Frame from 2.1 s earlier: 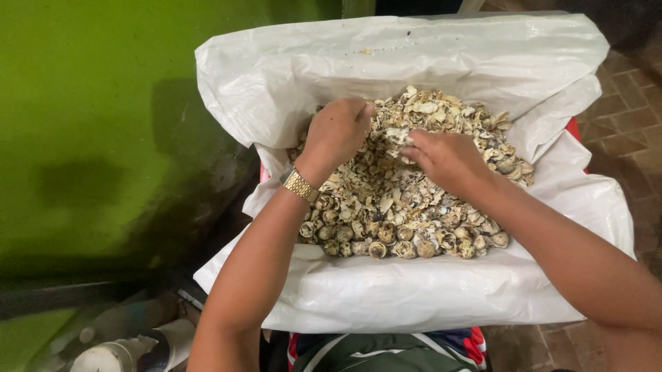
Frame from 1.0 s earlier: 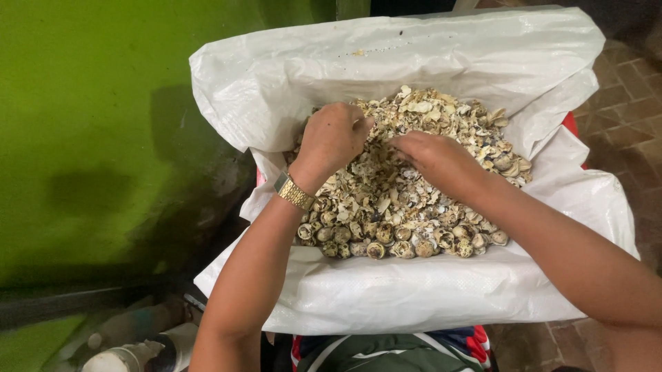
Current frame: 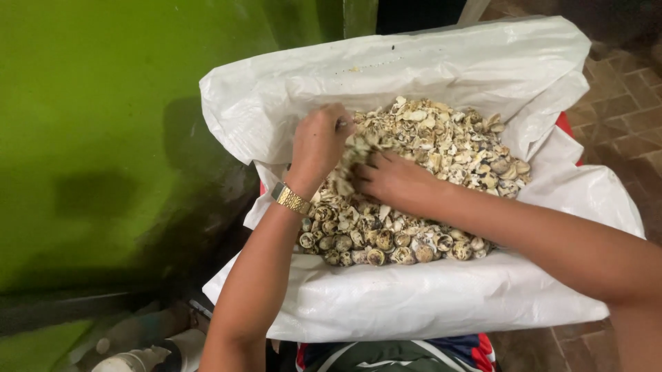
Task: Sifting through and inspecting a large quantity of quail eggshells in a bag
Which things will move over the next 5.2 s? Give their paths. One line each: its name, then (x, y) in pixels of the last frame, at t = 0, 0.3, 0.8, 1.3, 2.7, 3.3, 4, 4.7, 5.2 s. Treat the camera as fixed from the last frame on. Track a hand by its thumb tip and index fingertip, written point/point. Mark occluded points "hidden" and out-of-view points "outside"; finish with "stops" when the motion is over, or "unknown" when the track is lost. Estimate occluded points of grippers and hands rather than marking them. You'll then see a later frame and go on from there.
left hand: (355, 127)/(348, 126) (350, 143)/(346, 143) (383, 160)/(380, 156) (380, 159)/(378, 161) (349, 118)/(340, 132) (343, 132)/(341, 128) (345, 132)/(344, 136) (342, 131)/(345, 130) (344, 145)/(348, 145)
right hand: (372, 189)/(362, 185) (397, 162)/(387, 162) (402, 128)/(402, 145) (398, 153)/(405, 119) (390, 154)/(388, 142) (395, 141)/(384, 127) (397, 143)/(391, 151) (358, 206)/(352, 193) (373, 167)/(385, 162)

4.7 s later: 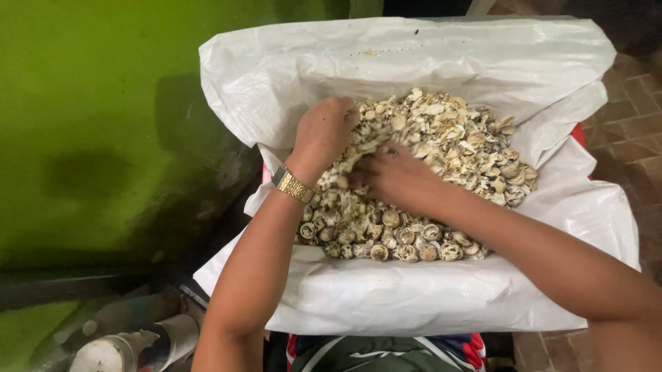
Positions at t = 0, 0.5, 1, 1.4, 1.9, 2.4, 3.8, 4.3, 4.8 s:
left hand: (353, 116)/(355, 115) (353, 132)/(357, 131) (390, 159)/(387, 143) (351, 130)/(355, 133) (361, 121)/(357, 117) (354, 129)/(361, 123) (362, 150)/(353, 157) (379, 135)/(381, 147) (386, 131)/(387, 150)
right hand: (363, 197)/(358, 183) (382, 158)/(394, 153) (393, 136)/(398, 163) (381, 168)/(381, 157) (392, 219)/(377, 212) (382, 180)/(379, 176) (383, 169)/(379, 156) (390, 146)/(384, 135) (392, 148)/(388, 142)

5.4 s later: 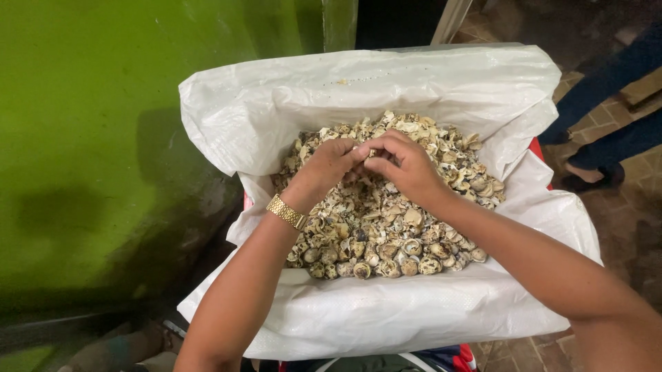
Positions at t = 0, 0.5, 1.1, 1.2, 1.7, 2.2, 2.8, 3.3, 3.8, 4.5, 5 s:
left hand: (363, 151)/(361, 164) (364, 145)/(367, 164) (368, 145)/(368, 166) (368, 145)/(370, 168) (371, 151)/(380, 165) (373, 147)/(373, 171) (357, 141)/(360, 158) (344, 125)/(341, 148) (346, 142)/(352, 142) (345, 173)/(335, 181) (352, 209)/(338, 196)
right hand: (368, 161)/(365, 148) (378, 153)/(378, 153) (362, 161)/(370, 152) (365, 160)/(374, 155) (376, 149)/(386, 170) (381, 141)/(375, 152) (362, 162)/(358, 148) (353, 236)/(330, 227) (361, 198)/(357, 200) (362, 201)/(357, 190) (360, 183)/(377, 186)

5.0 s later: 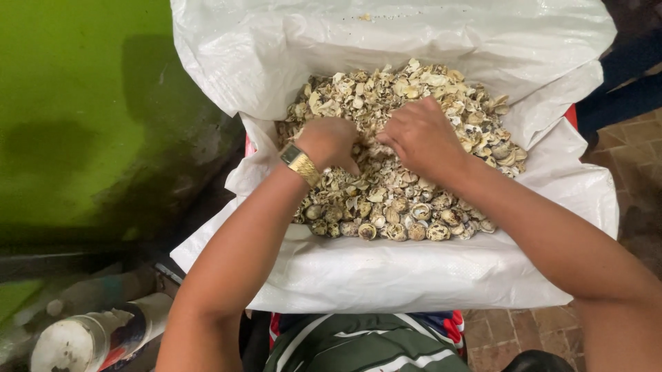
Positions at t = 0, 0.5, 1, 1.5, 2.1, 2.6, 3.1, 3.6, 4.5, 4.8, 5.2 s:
left hand: (359, 168)/(345, 152) (337, 122)/(337, 130) (335, 114)/(341, 109) (347, 76)/(344, 83) (363, 73)/(348, 94) (373, 113)/(376, 90) (395, 117)/(392, 111) (382, 91)/(379, 108) (371, 84)/(370, 95) (358, 65)/(356, 89) (356, 80)/(353, 72)
right hand: (375, 138)/(392, 143) (376, 146)/(372, 151) (385, 138)/(377, 145) (369, 188)/(355, 179) (360, 215)/(355, 206) (390, 116)/(384, 113) (393, 115)/(394, 125) (383, 114)/(391, 99) (388, 127)/(388, 119) (363, 192)/(357, 177) (366, 192)/(364, 175)

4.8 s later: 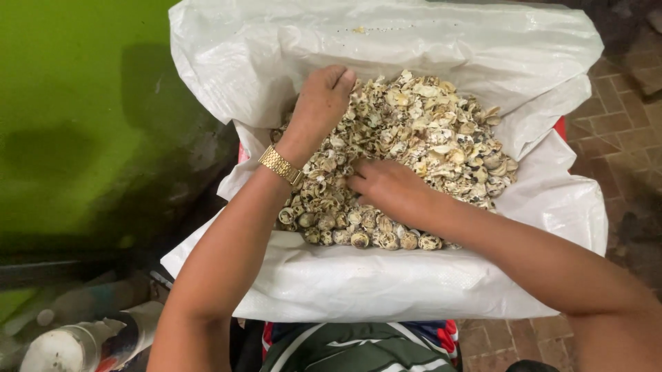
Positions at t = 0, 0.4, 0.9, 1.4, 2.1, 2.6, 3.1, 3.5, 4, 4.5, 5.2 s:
left hand: (353, 75)/(350, 99) (351, 91)/(349, 82) (383, 112)/(378, 128) (375, 125)/(364, 122) (394, 109)/(388, 132) (364, 92)/(371, 96) (367, 89)/(370, 104) (368, 80)/(346, 106) (365, 110)/(365, 102) (333, 105)/(346, 89) (365, 98)/(351, 119)
right hand: (357, 201)/(352, 186) (361, 201)/(359, 183) (384, 141)/(389, 131) (390, 138)/(385, 132) (396, 109)/(394, 120) (402, 119)/(395, 106) (396, 109)/(404, 123) (402, 102)/(409, 117) (402, 102)/(419, 123) (362, 185)/(353, 169) (376, 132)/(399, 138)

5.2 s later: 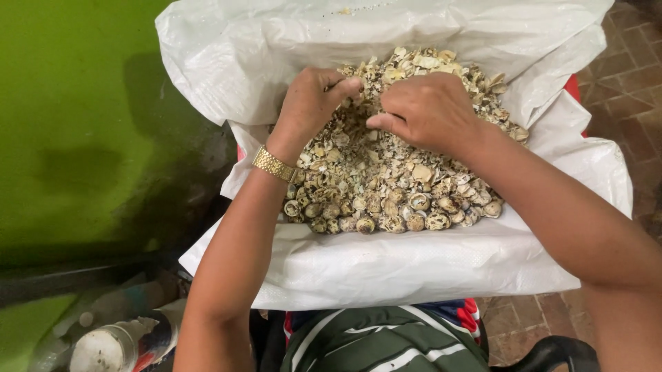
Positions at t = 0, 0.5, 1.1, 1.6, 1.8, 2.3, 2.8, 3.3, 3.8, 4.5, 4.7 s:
left hand: (358, 80)/(347, 104) (347, 89)/(343, 107) (340, 101)/(349, 88) (357, 114)/(367, 100) (370, 119)/(379, 100) (399, 107)/(396, 107) (367, 79)/(362, 104) (352, 62)/(344, 86) (356, 79)/(352, 89) (349, 86)/(353, 89) (347, 97)/(353, 98)
right hand: (373, 114)/(398, 117) (398, 97)/(385, 94) (408, 101)/(388, 93) (392, 107)/(378, 89) (397, 106)/(387, 96) (389, 116)/(399, 119) (385, 111)/(385, 109) (354, 244)/(335, 242) (384, 165)/(379, 151) (386, 124)/(381, 126) (374, 126)/(362, 109)

